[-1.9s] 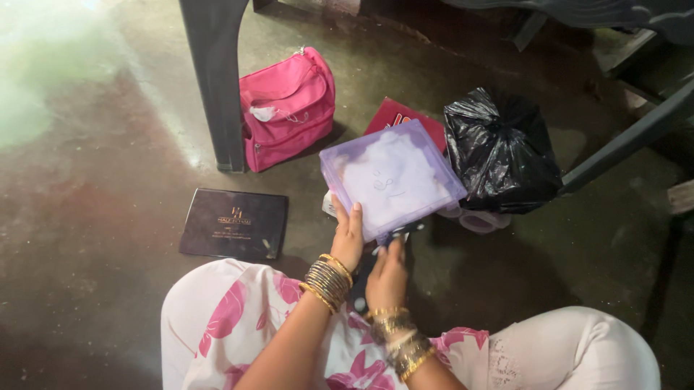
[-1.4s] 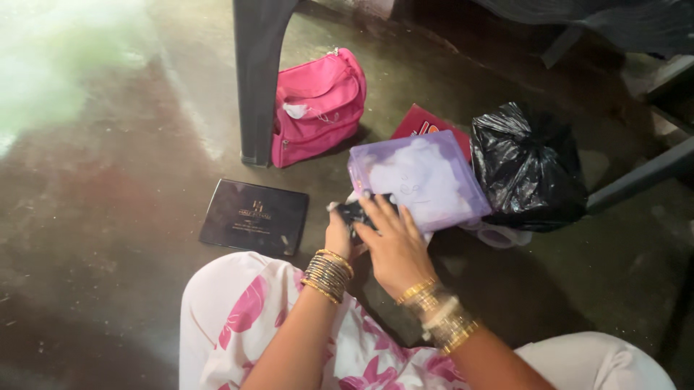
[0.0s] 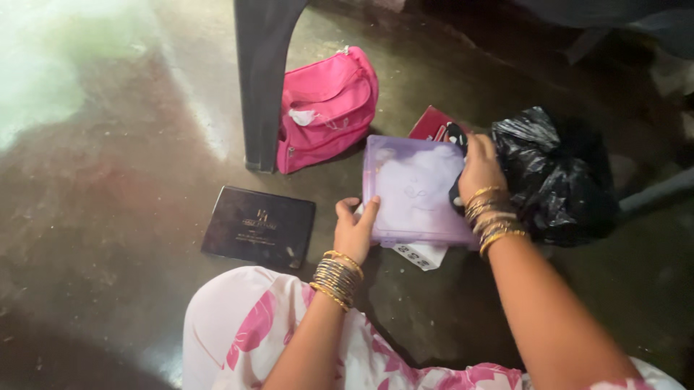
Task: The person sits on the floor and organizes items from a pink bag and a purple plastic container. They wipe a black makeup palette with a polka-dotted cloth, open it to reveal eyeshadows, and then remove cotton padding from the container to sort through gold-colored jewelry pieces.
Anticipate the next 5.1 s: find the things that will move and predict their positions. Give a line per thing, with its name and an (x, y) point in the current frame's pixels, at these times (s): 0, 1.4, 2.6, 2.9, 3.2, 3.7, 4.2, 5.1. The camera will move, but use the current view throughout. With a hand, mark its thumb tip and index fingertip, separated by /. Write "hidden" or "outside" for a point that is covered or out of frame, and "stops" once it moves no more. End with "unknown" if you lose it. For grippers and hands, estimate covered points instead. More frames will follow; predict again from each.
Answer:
purple plastic box with hinged lid: (421, 192) (445, 182) (440, 168) stops
black polka-dot cloth: (458, 163) (499, 272) (492, 277) (489, 277) (489, 274) (480, 295) (341, 290) (298, 259)
pink makeup brush: hidden hidden hidden hidden hidden (380, 170) (317, 196) (292, 184)
black eyeshadow palette: (259, 227) (259, 227) (259, 227) (259, 227) (259, 227) (259, 227) (259, 227) (253, 205)
black mirrored palette lid: (259, 226) (259, 226) (259, 226) (259, 226) (259, 226) (259, 226) (259, 226) (252, 204)
left hand: (376, 201)/(356, 201) (382, 134)/(394, 100) (378, 158)/(360, 144) (377, 161)/(357, 148) (379, 164)/(356, 147) (359, 145)/(355, 147) (263, 162)/(271, 165) (214, 191)/(198, 194)
right hand: (469, 155)/(466, 134) (494, 241)/(494, 233) (490, 239)/(500, 227) (487, 240)/(499, 228) (488, 236)/(501, 225) (480, 246)/(478, 227) (324, 224)/(324, 222) (290, 206)/(290, 213)

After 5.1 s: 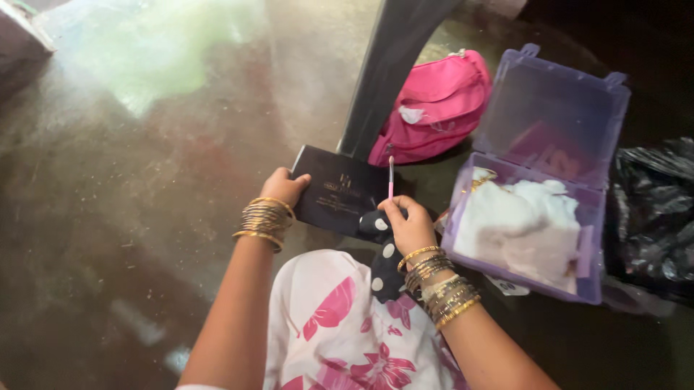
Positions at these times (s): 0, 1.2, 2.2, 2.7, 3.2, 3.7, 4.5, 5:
black polka-dot cloth: (384, 256) hidden hidden (558, 326) (563, 342) (569, 344) (548, 333) (553, 345)
pink makeup brush: (390, 181) (552, 253) hidden hidden hidden hidden hidden (573, 285)
black eyeshadow palette: (340, 195) (498, 232) (500, 234) (538, 251) (560, 268) (546, 268) (542, 276) (542, 275)
black mirrored palette lid: (340, 194) (498, 231) (500, 233) (538, 250) (561, 265) (545, 260) (558, 249) (557, 243)
left hand: (311, 176)/(295, 176) (432, 208)/(422, 175) (448, 219)/(438, 183) (489, 251)/(478, 202) (522, 262)/(518, 216) (532, 325)/(499, 211) (535, 298)/(495, 212) (536, 289)/(491, 209)
right hand: (385, 202)/(383, 208) (541, 291)/(551, 264) (568, 287)/(589, 266) (585, 276)/(575, 284) (592, 283)/(583, 295) (575, 292)/(560, 279) (559, 284)/(553, 275) (551, 296)/(559, 266)

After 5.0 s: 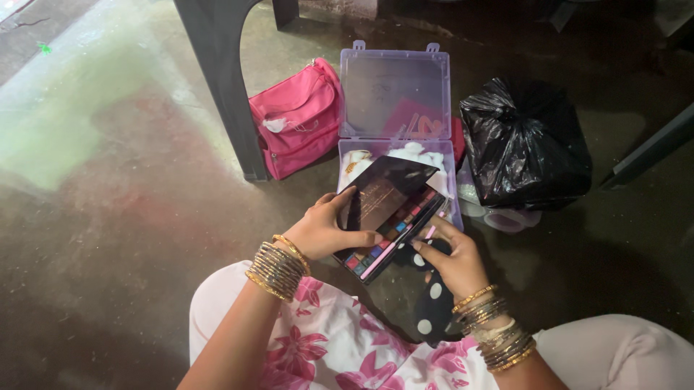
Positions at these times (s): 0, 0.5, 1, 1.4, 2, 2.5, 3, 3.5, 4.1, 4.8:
black polka-dot cloth: (430, 286) (432, 288) (436, 288) (461, 285) (464, 287) (458, 279) (454, 274) (450, 271) hidden hidden
pink makeup brush: (433, 230) (439, 224) (440, 232) (459, 209) (423, 231) (401, 234) hidden hidden hidden hidden
black eyeshadow palette: (390, 230) (389, 230) (388, 236) (383, 241) (380, 239) (376, 240) (377, 227) (382, 226) (378, 241) (369, 229)
black mirrored palette lid: (382, 199) (383, 200) (385, 205) (382, 204) (379, 192) (380, 194) (377, 220) (380, 220) (384, 190) (374, 175)
left hand: (375, 242)/(348, 188) (376, 244)/(349, 190) (378, 247)/(351, 192) (379, 240)/(358, 199) (369, 224)/(368, 207) (372, 226)/(369, 203) (386, 274)/(358, 200) (391, 271)/(358, 200) (379, 224)/(361, 202) (353, 194)/(357, 198)
right hand: (416, 245)/(422, 218) (416, 247)/(427, 215) (423, 243)/(424, 227) (456, 232)/(468, 205) (440, 229)/(433, 220) (412, 233)/(404, 226) (443, 223)/(450, 212) (440, 223)/(455, 201) (409, 217)/(406, 207) (407, 194)/(410, 188)

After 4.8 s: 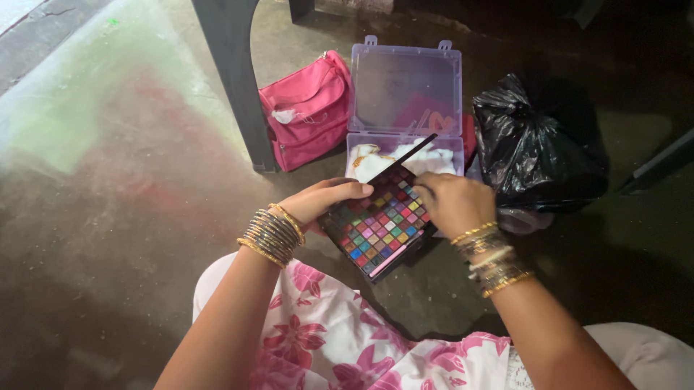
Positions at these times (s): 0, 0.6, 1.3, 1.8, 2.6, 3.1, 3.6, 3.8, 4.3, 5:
black polka-dot cloth: hidden (476, 291) (452, 288) hidden hidden hidden (329, 99) (328, 298) (316, 237) (313, 157)
pink makeup brush: hidden hidden hidden (366, 186) (443, 207) (442, 287) (385, 294) stops
black eyeshadow palette: (383, 223) (376, 215) (374, 224) (320, 229) stops
black mirrored palette lid: (387, 170) (386, 165) (315, 171) (300, 175) (273, 170) (248, 173) (308, 182) (311, 185) (302, 181) (318, 193)
left hand: (365, 188)/(368, 193) (363, 182)/(369, 189) (281, 176)/(322, 180) (270, 189)/(309, 182) (242, 190)/(287, 176) (189, 205)/(277, 166) (250, 204)/(320, 200) (257, 206)/(309, 189) (242, 203)/(302, 194) (269, 214)/(343, 207)
right hand: (419, 191)/(422, 185) (444, 226)/(445, 246) (429, 235)/(440, 242) (373, 179)/(368, 176) (448, 209)/(459, 204) (453, 294)/(465, 285) (323, 123)/(326, 84) (275, 204)/(276, 149) (324, 254)/(305, 244) (322, 149)/(296, 128)

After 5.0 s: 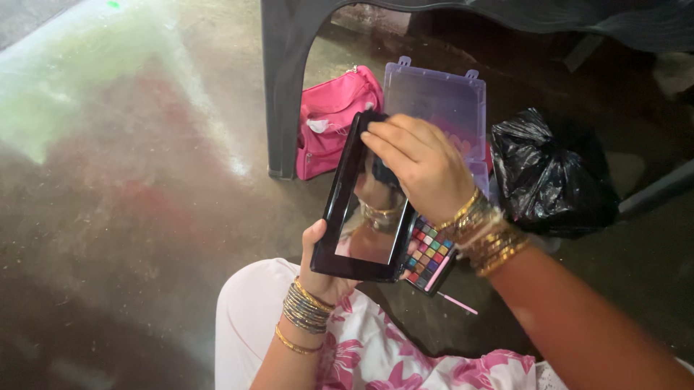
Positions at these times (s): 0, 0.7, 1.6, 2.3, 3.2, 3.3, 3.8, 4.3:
black polka-dot cloth: (382, 163) (376, 262) (359, 278) (405, 166) (340, 234) (352, 181) (336, 245) (358, 252)
black mirrored palette lid: (369, 199) (330, 179) (340, 185) (364, 186) (380, 186) (376, 197) (376, 190) (368, 191)
left hand: (321, 217)/(390, 215) (276, 208)/(334, 182) (296, 227)/(338, 236) (306, 203)/(360, 186) (315, 199)/(363, 201) (319, 199)/(366, 198) (312, 203)/(353, 215) (306, 203)/(352, 198)
right hand: (391, 156)/(370, 133) (388, 266)/(368, 252) (375, 282)/(364, 254) (390, 177)/(418, 128) (355, 243)/(344, 226) (358, 206)/(358, 184) (361, 275)/(347, 259) (376, 282)/(360, 263)

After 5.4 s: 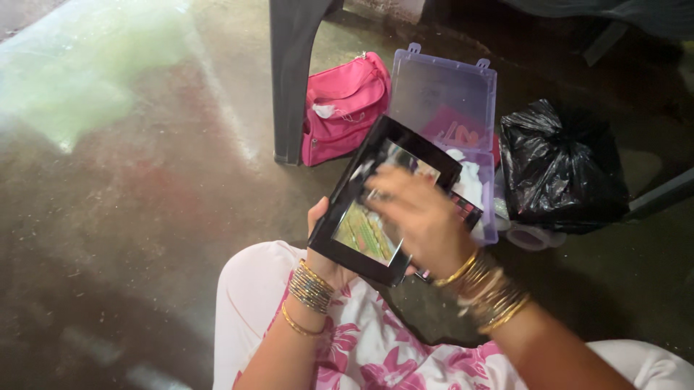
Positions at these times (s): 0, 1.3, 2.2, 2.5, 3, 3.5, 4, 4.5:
black polka-dot cloth: (374, 184) (495, 280) (535, 286) (535, 286) (535, 286) (535, 286) (535, 286) hidden
black eyeshadow palette: (462, 212) (462, 212) (462, 218) (440, 217) (441, 212) (439, 213) (442, 220) (487, 223)
black mirrored palette lid: (384, 202) (358, 170) (427, 207) (425, 207) (420, 214) (420, 215) (421, 221) (461, 222)
left hand: (320, 197)/(366, 200) (336, 199)/(349, 168) (444, 243)/(424, 193) (443, 249)/(426, 197) (442, 256)/(427, 202) (442, 262)/(427, 204) (436, 279)/(426, 206) (427, 222)/(398, 188)
right hand: (391, 213)/(373, 197) (498, 271)/(492, 256) (466, 251)/(461, 252) (458, 254)/(444, 249) (455, 250)/(440, 242) (454, 250)/(442, 243) (457, 247)/(441, 246) (497, 247)/(488, 231)

